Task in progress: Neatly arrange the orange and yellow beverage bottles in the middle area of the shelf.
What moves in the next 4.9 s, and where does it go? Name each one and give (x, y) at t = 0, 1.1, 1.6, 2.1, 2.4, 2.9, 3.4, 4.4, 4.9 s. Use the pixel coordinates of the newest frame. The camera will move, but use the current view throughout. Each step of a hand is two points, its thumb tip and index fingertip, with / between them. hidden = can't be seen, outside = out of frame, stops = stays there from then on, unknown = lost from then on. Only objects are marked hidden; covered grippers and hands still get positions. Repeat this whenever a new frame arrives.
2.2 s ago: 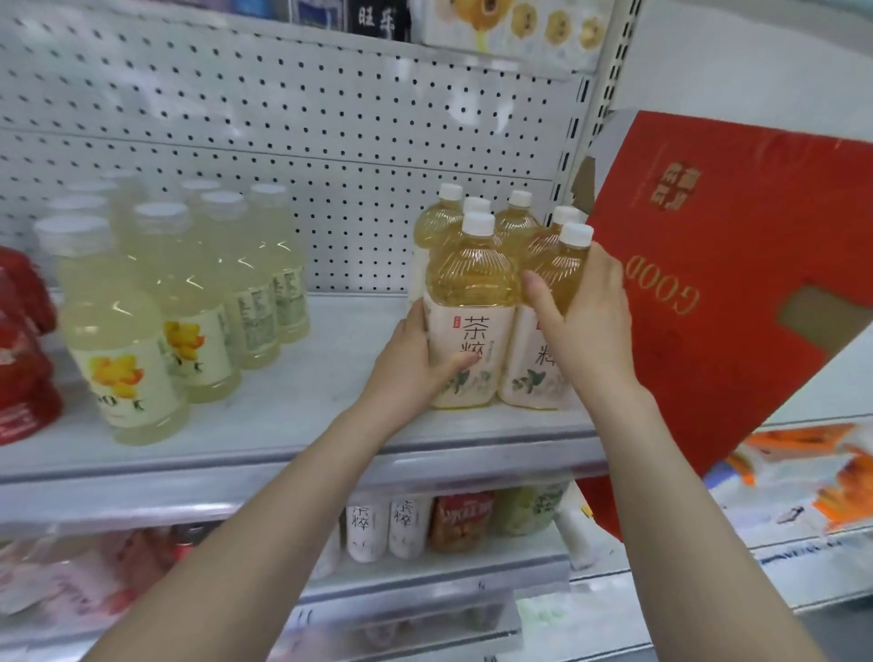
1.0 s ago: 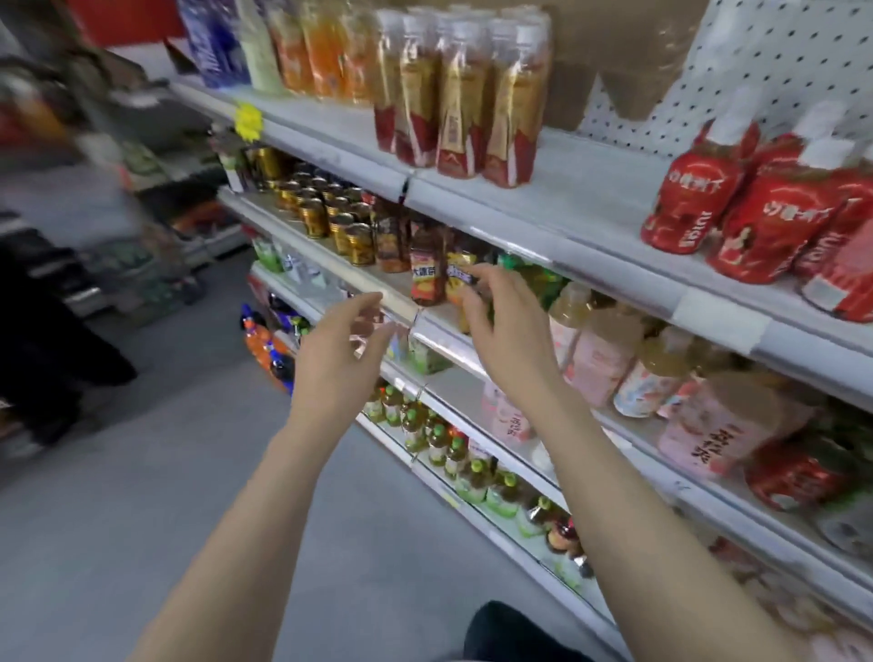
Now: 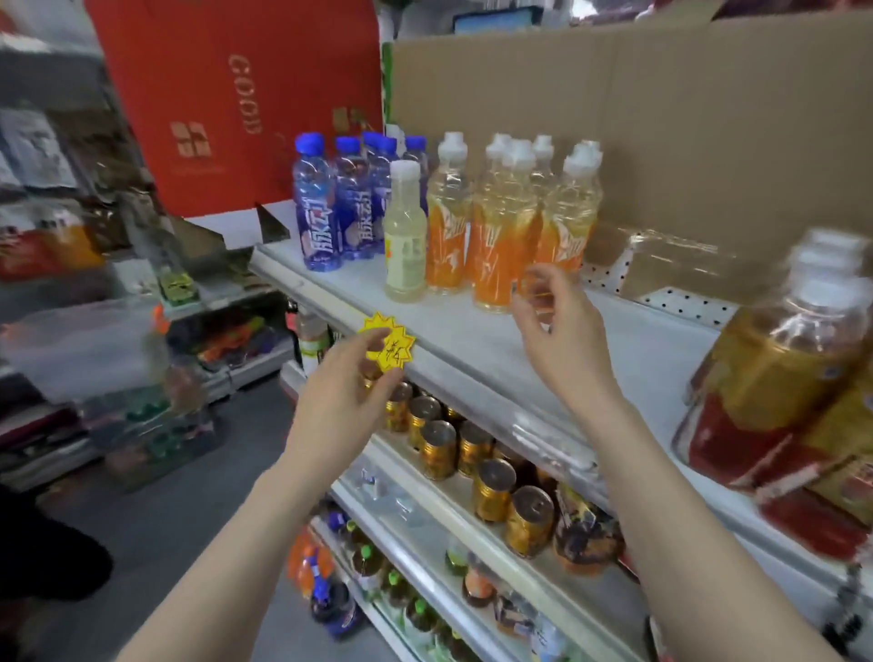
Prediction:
pale yellow lemon drink bottle: (405, 235) (406, 242) (476, 268) (504, 278) (503, 276) (528, 294) outside hidden hidden
orange sports drink bottle: (449, 218) (449, 218) (447, 215) (472, 237) (472, 235) (458, 213) hidden hidden hidden
left hand: (400, 369)/(388, 328) (419, 256)/(412, 226) (438, 237)/(423, 198) (461, 253)/(454, 228) (461, 254)/(456, 225) (447, 279)/(449, 234) (720, 467)/(763, 411) unknown
right hand: (514, 294)/(524, 268) (477, 195)/(520, 170) (494, 215)/(509, 208) (507, 237)/(536, 225) (488, 254)/(537, 237) (516, 281)/(567, 262) outside unknown

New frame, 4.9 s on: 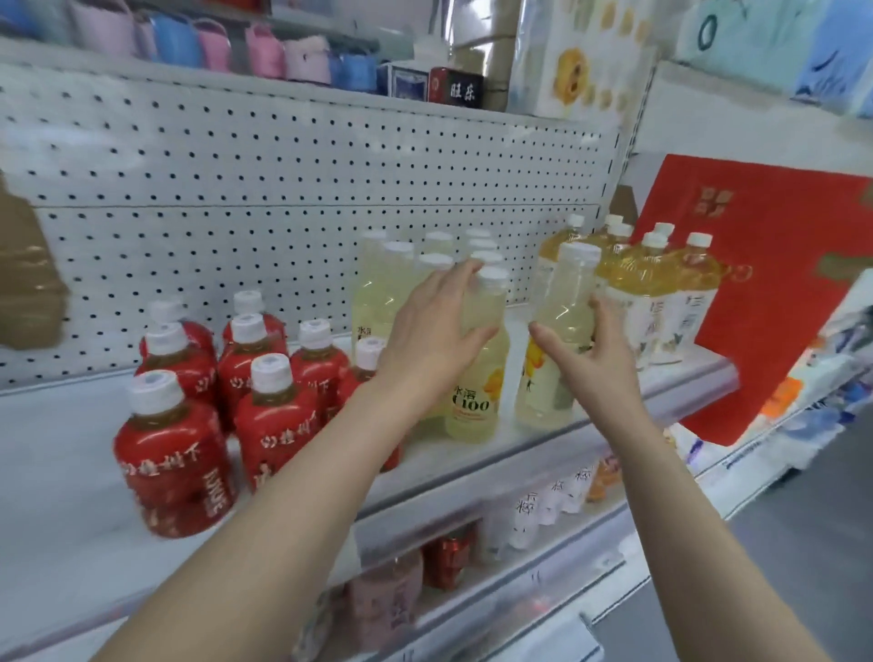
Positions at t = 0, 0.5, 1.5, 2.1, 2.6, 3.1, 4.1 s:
pale yellow lemon drink bottle: (559, 338) (537, 339) (532, 333) hidden hidden hidden hidden
left hand: (496, 325)/(479, 259) (503, 328)/(482, 255) (470, 337)/(450, 275) outside unknown
right hand: (533, 325)/(570, 293) (525, 309)/(533, 290) (552, 299)/(552, 278) (84, 478)/(89, 443) unknown

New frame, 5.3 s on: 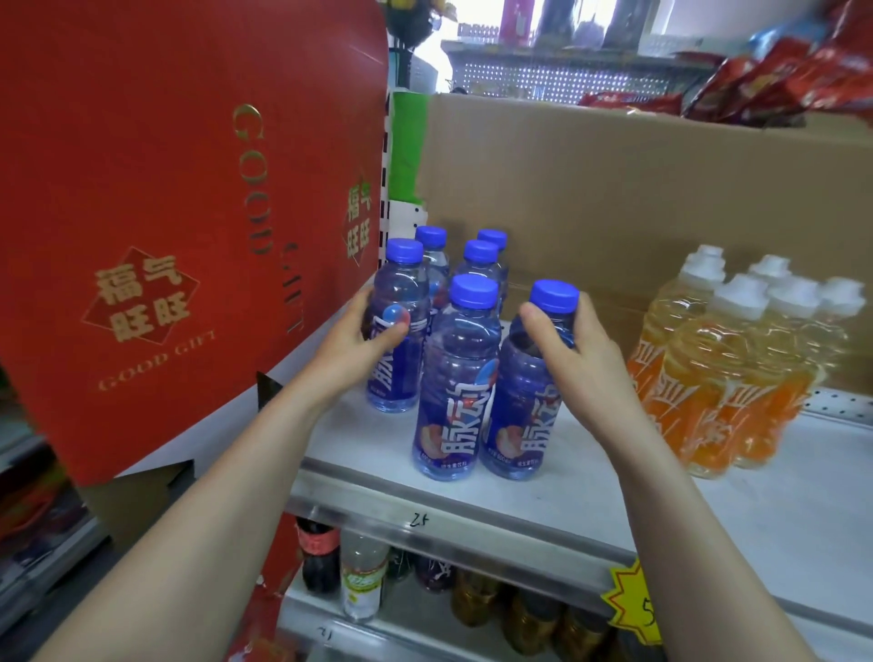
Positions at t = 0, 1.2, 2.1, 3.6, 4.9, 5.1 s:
blue drink bottle: (457, 382) (369, 348) (374, 339) (373, 352) stops
blue drink bottle: (531, 385) (436, 369) stops
blue drink bottle: (398, 328) (412, 278) stops
orange sports drink bottle: (703, 375) (703, 375) (703, 375) (703, 375) (675, 399) (679, 399)
orange sports drink bottle: (757, 382) (757, 382) (757, 382) (757, 382) (756, 405) (768, 420)
left hand: (411, 327)/(389, 286) (405, 349)/(347, 243) (436, 379)/(355, 254) (440, 378)/(366, 288) (705, 409)/(680, 358) (708, 408)/(683, 349)
right hand: (530, 306)/(534, 302) (491, 244)/(502, 241) (476, 248)/(483, 255) (550, 316)/(552, 293) (792, 380)/(792, 328) (812, 411)/(805, 371)

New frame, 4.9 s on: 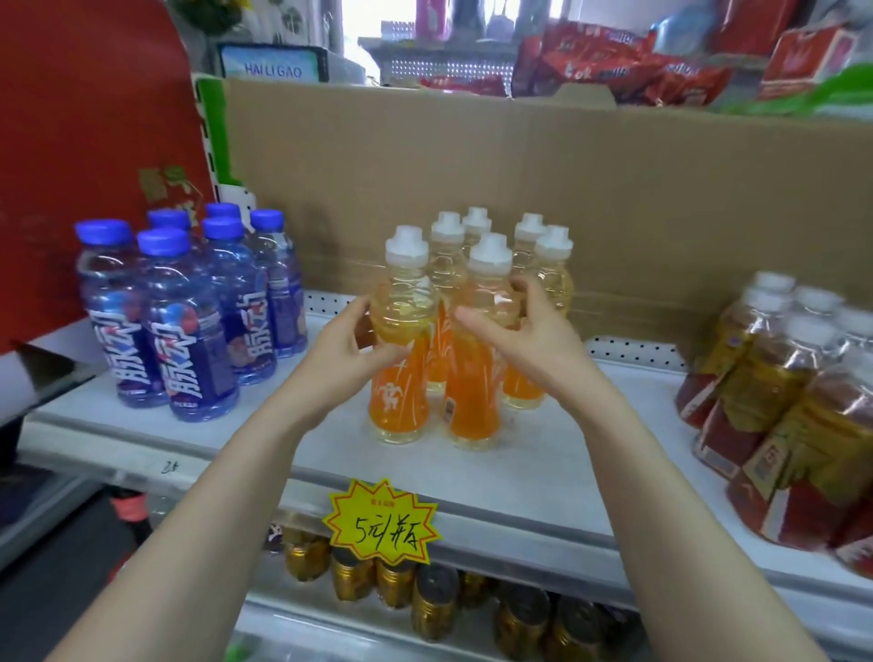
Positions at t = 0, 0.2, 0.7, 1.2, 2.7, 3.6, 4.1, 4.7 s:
orange sports drink bottle: (480, 344) (473, 353) (466, 351) (467, 357) (472, 361) stops
orange sports drink bottle: (475, 239) (475, 239) (475, 239) (475, 239) (463, 256) (433, 250) (429, 243) hidden
orange sports drink bottle: (525, 259) (525, 259) (525, 259) (525, 259) (515, 256) (486, 257) (500, 297) (500, 297)
left hand: (412, 346)/(403, 304) (412, 344)/(400, 295) (406, 361)/(394, 296) (400, 349)/(394, 302) (460, 248)/(469, 229) (424, 260)/(429, 232) (348, 315)/(360, 295) (848, 511)/(803, 429)
right hand: (455, 310)/(501, 272) (469, 336)/(477, 304) (433, 324)/(480, 277) (442, 324)/(478, 283) (510, 221)/(518, 244) (494, 258)/(488, 249) (556, 354)/(568, 325) outside

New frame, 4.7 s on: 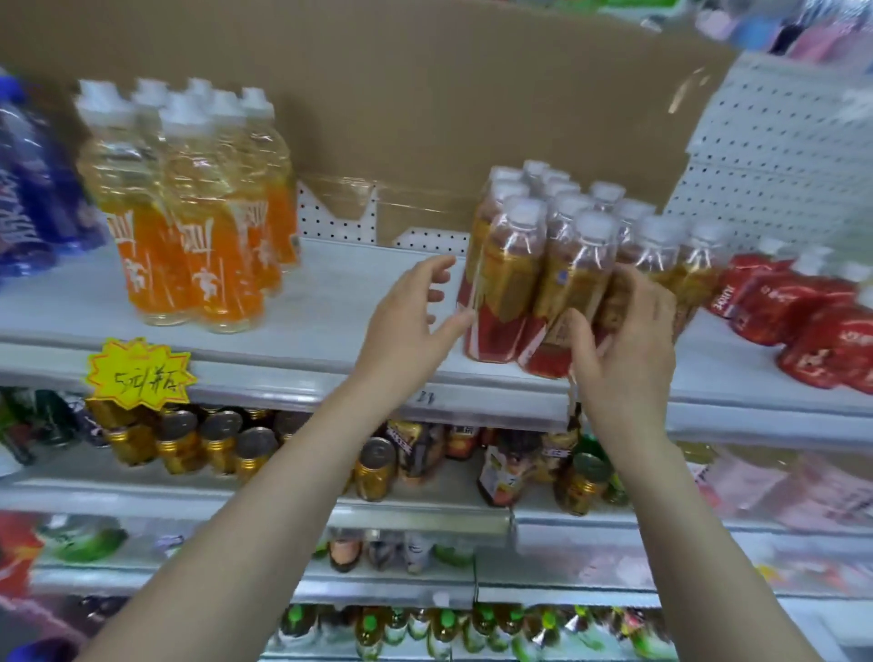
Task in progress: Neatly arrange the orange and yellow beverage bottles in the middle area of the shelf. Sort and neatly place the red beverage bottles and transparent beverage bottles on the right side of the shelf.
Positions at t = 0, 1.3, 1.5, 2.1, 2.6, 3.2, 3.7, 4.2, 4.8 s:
gold and red energy drink bottle: (505, 284) (467, 287) stops
gold and red energy drink bottle: (569, 298) (525, 295) (525, 310) stops
gold and red energy drink bottle: (491, 232) (491, 232) (491, 232) (463, 222) (472, 209) stops
gold and red energy drink bottle: (562, 229) (562, 229) (562, 229) (528, 211) (538, 208) stops
gold and red energy drink bottle: hidden (513, 169) (513, 169) (513, 169) (504, 191) (469, 186) stops
gold and red energy drink bottle: hidden (565, 187) (565, 187) (558, 195) (553, 201) (522, 190) stops
gold and red energy drink bottle: hidden (534, 178) (534, 178) (534, 178) (534, 178) (542, 181) (515, 180) (471, 174) (471, 174)
gold and red energy drink bottle: hidden hidden hidden hidden hidden hidden hidden (542, 146) (515, 168)
left hand: (473, 309)/(456, 255) (478, 270)/(472, 233) (460, 161)/(472, 145) (472, 192)/(483, 175) (506, 181)/(511, 167) (461, 162)/(470, 141) (478, 163)/(472, 152) (474, 163)/(473, 153) (470, 168)/(471, 153)
right hand: (580, 312)/(617, 269) (533, 246)/(564, 213) (583, 163)/(591, 146) (514, 191)/(513, 192) (533, 190)/(533, 187) (528, 155)/(524, 156) (504, 176)/(504, 164) (503, 148)/(503, 141) (511, 165)/(492, 162)

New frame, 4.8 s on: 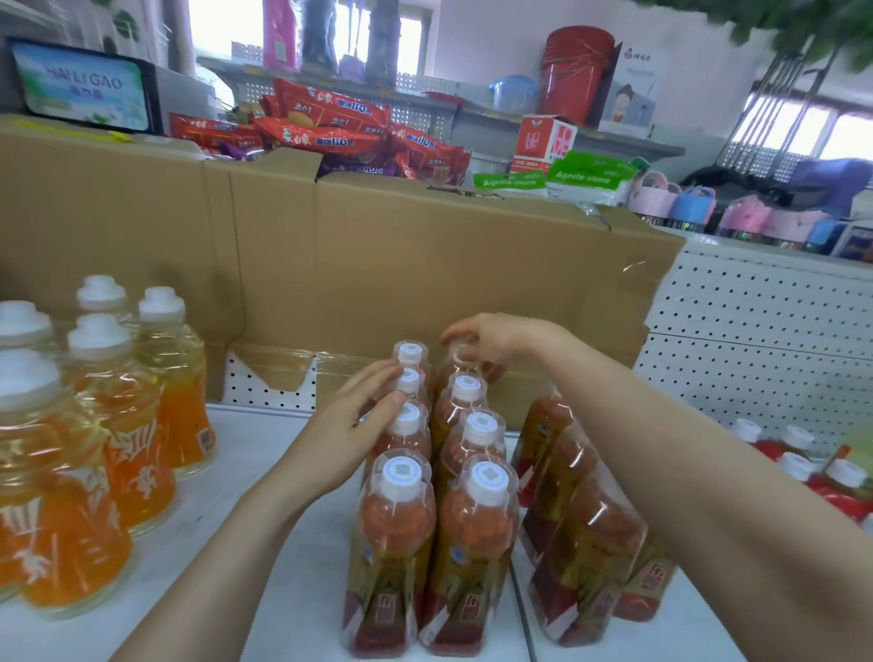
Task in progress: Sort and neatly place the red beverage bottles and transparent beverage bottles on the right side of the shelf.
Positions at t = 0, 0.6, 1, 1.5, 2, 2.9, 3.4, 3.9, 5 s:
gold and red energy drink bottle: (390, 557) (388, 572) (387, 577) (394, 554) (394, 554) (394, 554) (394, 554) (394, 554) (400, 562)
gold and red energy drink bottle: (589, 557) (589, 571) (555, 598) (572, 591) (578, 583) (568, 583) (570, 588) (572, 594) (547, 565)
gold and red energy drink bottle: (647, 580) (647, 580) (647, 580) (654, 511) (646, 477) (646, 477) (646, 477) (608, 503) (548, 474)
gold and red energy drink bottle: (559, 485) (559, 485) (596, 534) (627, 537) (617, 517) (569, 443) (545, 441) (533, 426) (533, 426)
gold and red energy drink bottle: (542, 437) (542, 437) (542, 437) (542, 437) (542, 437) (545, 424) (514, 380) stops
left hand: (401, 392)/(408, 361) (490, 526)/(492, 470) (482, 518)/(486, 467) (577, 528)/(557, 467) (593, 548)/(561, 467) (586, 548)/(562, 465) (588, 550)/(562, 467) (591, 555)/(563, 468) (481, 590)/(353, 475)
right hand: (459, 354)/(440, 345) (581, 487)/(590, 454) (579, 468)/(578, 426) (636, 470)/(649, 413) (560, 477)/(558, 400) (544, 377)/(551, 358) (525, 412)/(517, 388) (614, 441)/(616, 411) (509, 570)/(555, 486)

